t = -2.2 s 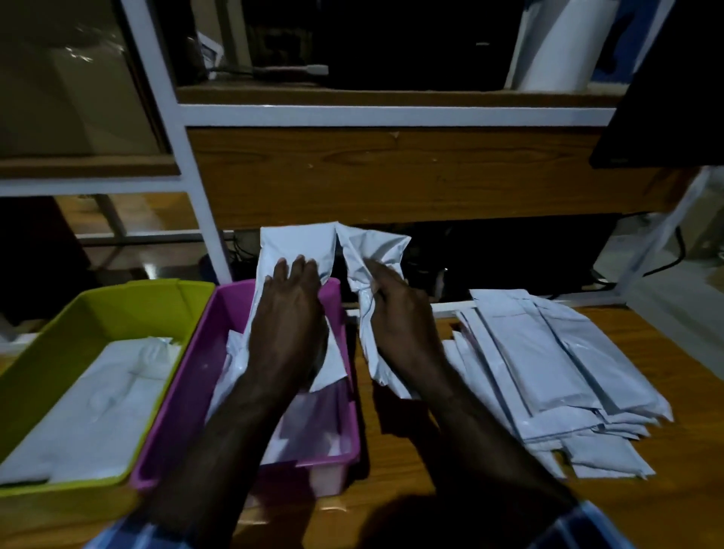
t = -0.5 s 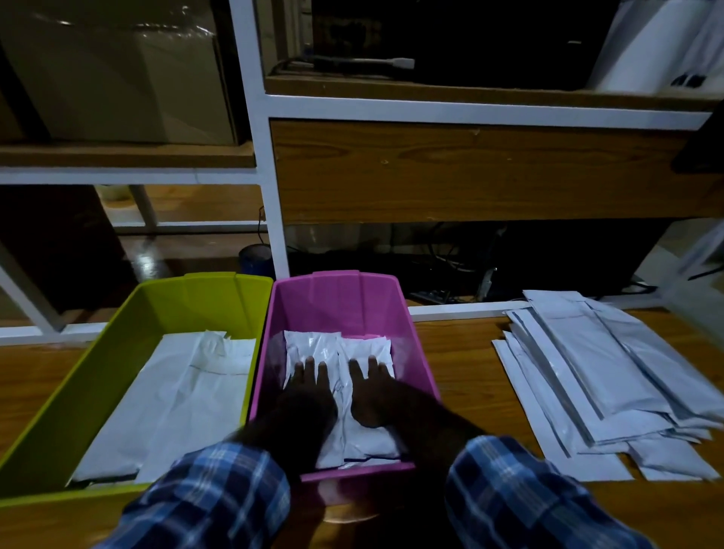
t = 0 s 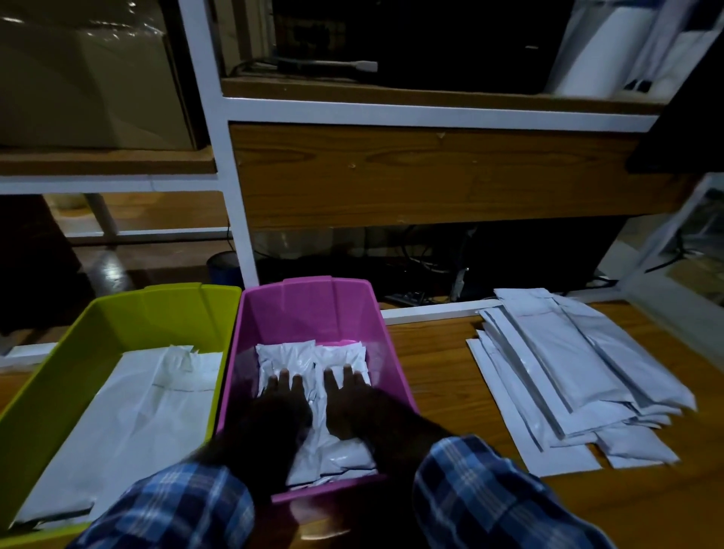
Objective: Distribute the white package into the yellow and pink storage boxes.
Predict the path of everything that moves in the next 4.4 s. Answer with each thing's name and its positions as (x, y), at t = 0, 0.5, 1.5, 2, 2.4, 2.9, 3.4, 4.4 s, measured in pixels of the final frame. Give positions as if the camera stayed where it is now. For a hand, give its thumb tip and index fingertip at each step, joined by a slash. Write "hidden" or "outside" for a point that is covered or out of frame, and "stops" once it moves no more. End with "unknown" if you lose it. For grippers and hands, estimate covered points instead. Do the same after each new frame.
white plastic package: (557, 349) (557, 349) (557, 349) (553, 347) (557, 307) (433, 273) (104, 327) (87, 417)
white plastic package: (624, 353) (624, 353) (618, 354) (611, 354) (618, 323) (508, 282) (199, 321) (157, 401)
left hand: (304, 415)/(296, 418) (355, 314)/(348, 287) (601, 343)/(561, 318) (589, 367)/(558, 335) (588, 329)/(557, 294) (474, 299)/(436, 255) (149, 344)/(137, 291) (121, 409)/(128, 369)
right hand: (340, 413)/(331, 365) (397, 297)/(382, 269) (601, 331)/(592, 320) (602, 350)/(593, 330) (613, 315)/(602, 295) (501, 282)/(490, 256) (214, 314)/(205, 278) (152, 394)/(155, 417)

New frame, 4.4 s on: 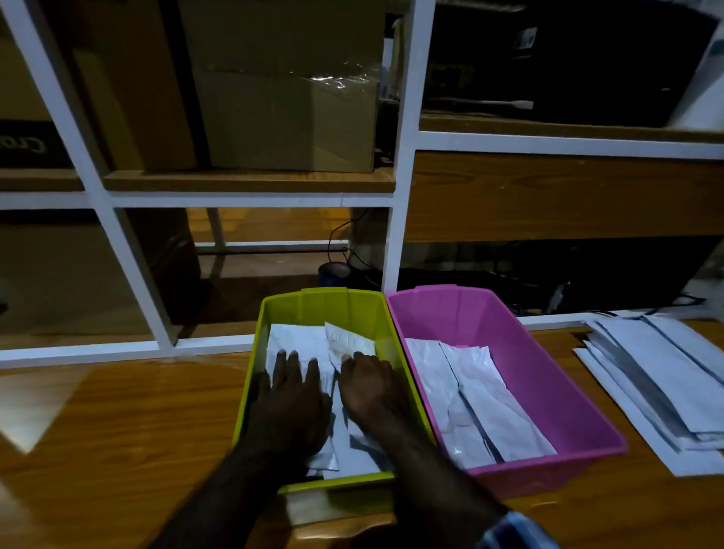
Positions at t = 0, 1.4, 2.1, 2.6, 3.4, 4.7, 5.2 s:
white plastic package: (360, 385) (358, 407) (372, 392) stops
white plastic package: (667, 374) (667, 374) (667, 374) (667, 374) (667, 374) (671, 340) (588, 314)
white plastic package: (696, 349) (696, 349) (696, 349) (696, 349) (696, 349) (711, 335) (644, 301)
left hand: (330, 390)/(311, 359) (324, 421)/(309, 410) (447, 306)/(429, 267) (671, 344)/(636, 290) outside/(663, 343) (693, 326)/(656, 317) (606, 294)/(567, 276)
right hand: (348, 379)/(348, 401) (334, 399)/(341, 367) (463, 284)/(449, 271) (661, 320)/(643, 308) (697, 354)/(693, 334) (719, 323)/(704, 308) (647, 284)/(629, 270)

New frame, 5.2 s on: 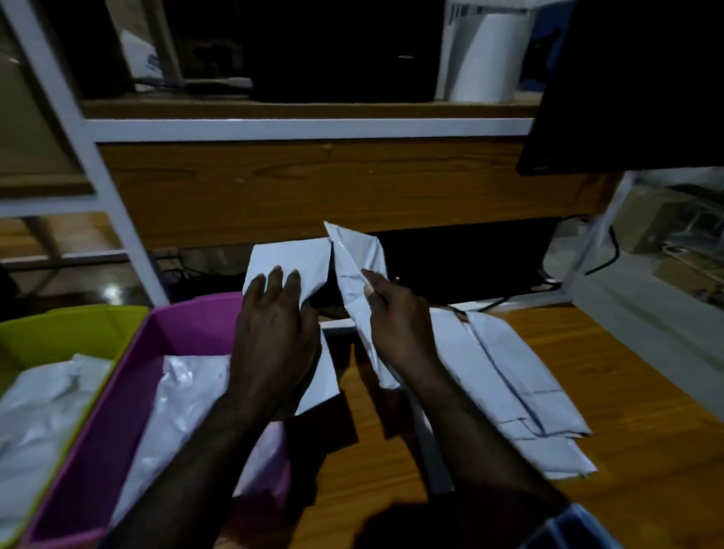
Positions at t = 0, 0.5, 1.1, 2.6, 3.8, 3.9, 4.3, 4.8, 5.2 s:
white plastic package: (288, 326) (155, 396) (166, 429) (198, 437) (191, 416) stops
white plastic package: (364, 306) (204, 356) (230, 407) (251, 413) (242, 412) stops
white plastic package: (469, 362) (469, 362) (469, 362) (469, 362) (469, 362) (469, 362) (469, 362) (457, 363) (424, 324)
white plastic package: (529, 374) (529, 374) (529, 374) (529, 374) (529, 374) (529, 374) (529, 374) (513, 356) (487, 324)
left hand: (302, 302)/(290, 281) (160, 369)/(166, 374) (206, 394)/(190, 358) (210, 434)/(206, 431) (490, 363)/(463, 330) (493, 364)/(467, 333) (500, 364)/(460, 344) (489, 361)/(463, 341) (465, 323)/(435, 299)
right hand: (370, 286)/(363, 269) (219, 338)/(222, 310) (227, 369)/(236, 370) (229, 401)/(235, 421) (503, 330)/(505, 324) (503, 334)/(508, 326) (496, 353)/(502, 334) (511, 345)/(504, 327) (492, 313)/(485, 288)

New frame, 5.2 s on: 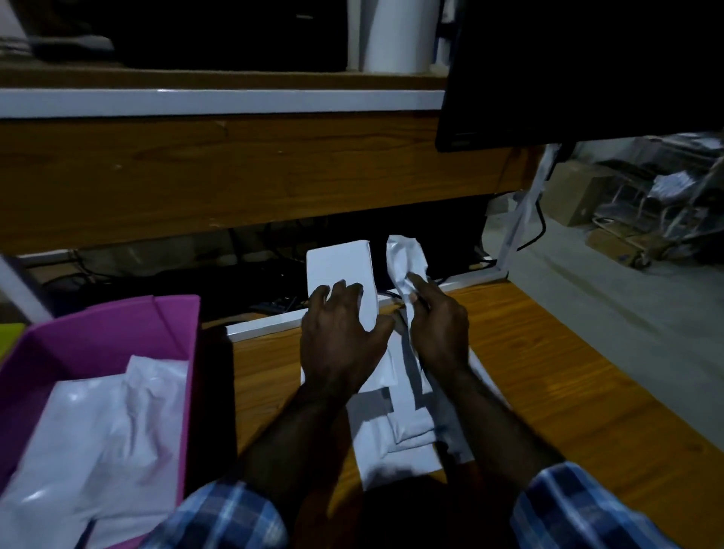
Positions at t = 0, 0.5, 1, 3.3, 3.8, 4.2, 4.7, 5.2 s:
white plastic package: (345, 317) (12, 352) outside hidden outside outside outside outside
white plastic package: (409, 311) (126, 320) outside hidden outside outside outside outside
left hand: (386, 312)/(358, 288) (78, 341)/(62, 292) outside unknown
right hand: (418, 298)/(411, 273) (185, 294)/(168, 252) outside unknown

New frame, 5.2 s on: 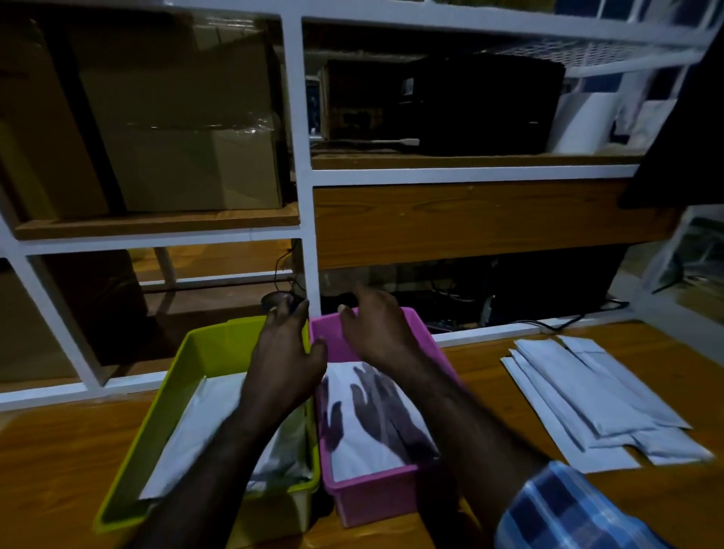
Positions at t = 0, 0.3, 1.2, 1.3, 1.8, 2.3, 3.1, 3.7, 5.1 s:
white plastic package: (577, 385) (577, 385) (577, 385) (577, 385) (577, 385) (571, 390) (579, 367) (543, 323) (362, 406)
white plastic package: (624, 381) (624, 381) (624, 381) (624, 381) (624, 381) (615, 380) (617, 363) (596, 321) (409, 398)
left hand: (326, 337)/(318, 299) (414, 334)/(390, 298) (602, 351)/(567, 320) (603, 360)/(568, 331) (601, 379)/(565, 375) (604, 381)/(567, 370) (591, 367)/(578, 339) (554, 317)/(542, 287) (374, 372)/(357, 376)
right hand: (345, 305)/(343, 295) (429, 305)/(421, 288) (603, 322)/(595, 313) (604, 328)/(596, 319) (599, 357)/(589, 347) (598, 364)/(593, 351) (617, 361)/(604, 336) (593, 314)/(578, 288) (405, 393)/(401, 383)

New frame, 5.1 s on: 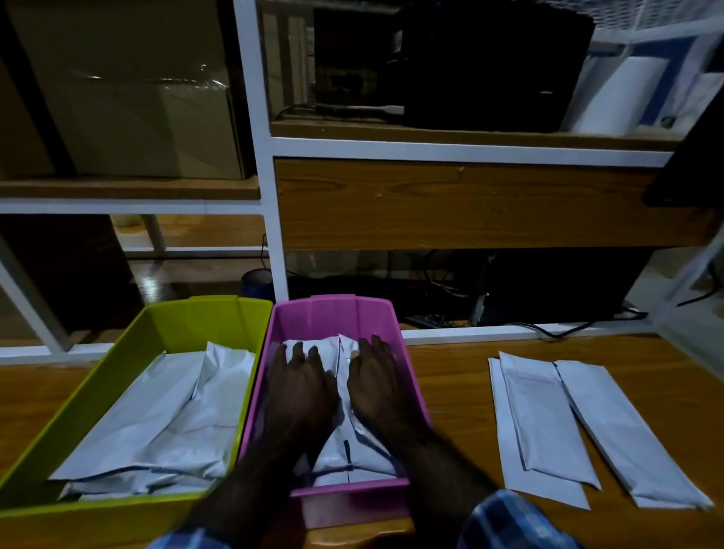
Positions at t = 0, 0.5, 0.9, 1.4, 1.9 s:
left hand: (326, 370)/(313, 371) (330, 382)/(313, 377) (330, 398)/(317, 383) (332, 417)/(324, 384) (328, 413)/(320, 396)
right hand: (362, 395)/(361, 382) (343, 383)/(348, 353) (342, 393)/(343, 367) (341, 406)/(344, 396) (338, 408)/(341, 399)

